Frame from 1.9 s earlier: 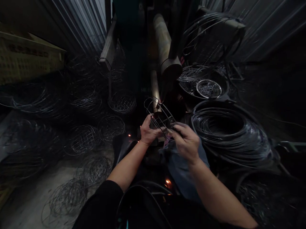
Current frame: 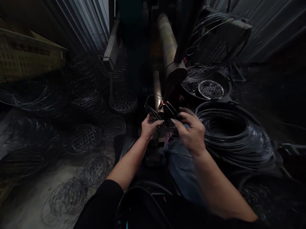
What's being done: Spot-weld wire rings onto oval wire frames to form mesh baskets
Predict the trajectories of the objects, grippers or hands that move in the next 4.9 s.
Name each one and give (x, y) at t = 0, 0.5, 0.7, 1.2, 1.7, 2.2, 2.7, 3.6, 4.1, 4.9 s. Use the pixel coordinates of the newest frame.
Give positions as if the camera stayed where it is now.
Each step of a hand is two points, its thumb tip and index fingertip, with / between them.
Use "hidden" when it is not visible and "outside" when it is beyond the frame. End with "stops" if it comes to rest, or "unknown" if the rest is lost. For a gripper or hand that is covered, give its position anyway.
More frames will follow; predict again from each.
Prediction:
wire mesh basket frame: (161, 116) (161, 116) (160, 115) (160, 115) (165, 119) (160, 114) (163, 118) (162, 115) (164, 121) (165, 154)
left hand: (162, 120)/(157, 114) (157, 118)/(155, 118) (156, 116)/(155, 117) (156, 116)/(156, 118) (163, 132)/(164, 121) (160, 126)/(158, 114) (162, 128)/(158, 115) unknown
right hand: (177, 121)/(177, 118) (173, 118)/(170, 121) (171, 115)/(168, 117) (173, 114)/(168, 115) (178, 136)/(176, 134) (174, 119)/(171, 120) (180, 130)/(181, 127) (170, 118)/(171, 115) (183, 135)/(184, 133) (186, 155)/(180, 150)

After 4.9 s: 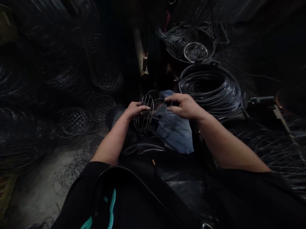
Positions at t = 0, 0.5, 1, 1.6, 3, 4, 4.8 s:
wire mesh basket frame: (152, 113) (156, 116) (155, 115) (147, 103) (143, 86) (142, 76) (143, 75)
left hand: (150, 107)/(148, 108) (157, 116)/(154, 111) unknown
right hand: (168, 107)/(163, 104) (172, 116)/(166, 118) (174, 126)/(168, 124) (162, 104)/(162, 103) (154, 85)/(153, 87) (148, 67)/(154, 65) (151, 69)/(151, 71)

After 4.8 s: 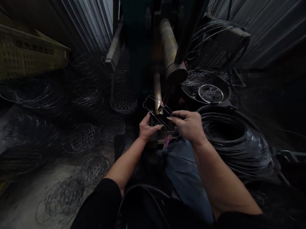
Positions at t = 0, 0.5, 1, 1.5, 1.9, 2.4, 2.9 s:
left hand: (163, 126)/(155, 112) (164, 127)/(156, 114) (161, 125)/(156, 116) (160, 123)/(155, 115) (159, 119)/(154, 112) (160, 119)/(157, 114) (156, 118)/(154, 118)
right hand: (170, 117)/(169, 118) (174, 119)/(174, 119) (175, 125)/(174, 123) (174, 125)/(173, 123) (167, 118)/(167, 117) (164, 114)/(166, 113) (177, 124)/(178, 121)

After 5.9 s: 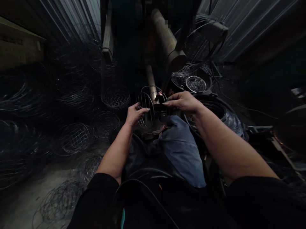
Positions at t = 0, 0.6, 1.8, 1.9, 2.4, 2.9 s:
wire mesh basket frame: (153, 111) (155, 103) (158, 110) (158, 108) (159, 110) (162, 119)
left hand: (149, 109)/(143, 105) (150, 100)/(147, 101) (153, 105)/(151, 109) (153, 106)/(151, 108) (153, 106)/(152, 109) (166, 125)/(158, 126)
right hand: (160, 104)/(166, 103) (158, 86)/(164, 89) (152, 89)/(160, 89) (157, 90)/(162, 89) (180, 115)/(183, 112) (164, 138)/(163, 128)

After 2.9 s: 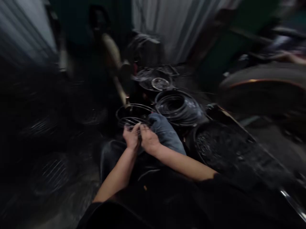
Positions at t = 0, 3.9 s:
wire mesh basket frame: (135, 118) (133, 138)
left hand: (138, 122)/(133, 126) (126, 150)/(114, 131)
right hand: (141, 134)/(139, 126) (148, 137)/(141, 136)

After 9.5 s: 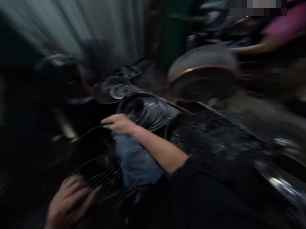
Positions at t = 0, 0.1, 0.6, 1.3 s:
wire mesh basket frame: (98, 162) (92, 172) (78, 213) (46, 197)
left hand: (92, 194)/(93, 194) (81, 199)/(79, 195) outside/(30, 220) (49, 204)/(30, 192)
right hand: (105, 127)/(101, 124) (99, 134)/(94, 133) (55, 190)/(49, 192) (24, 192)/(33, 187)

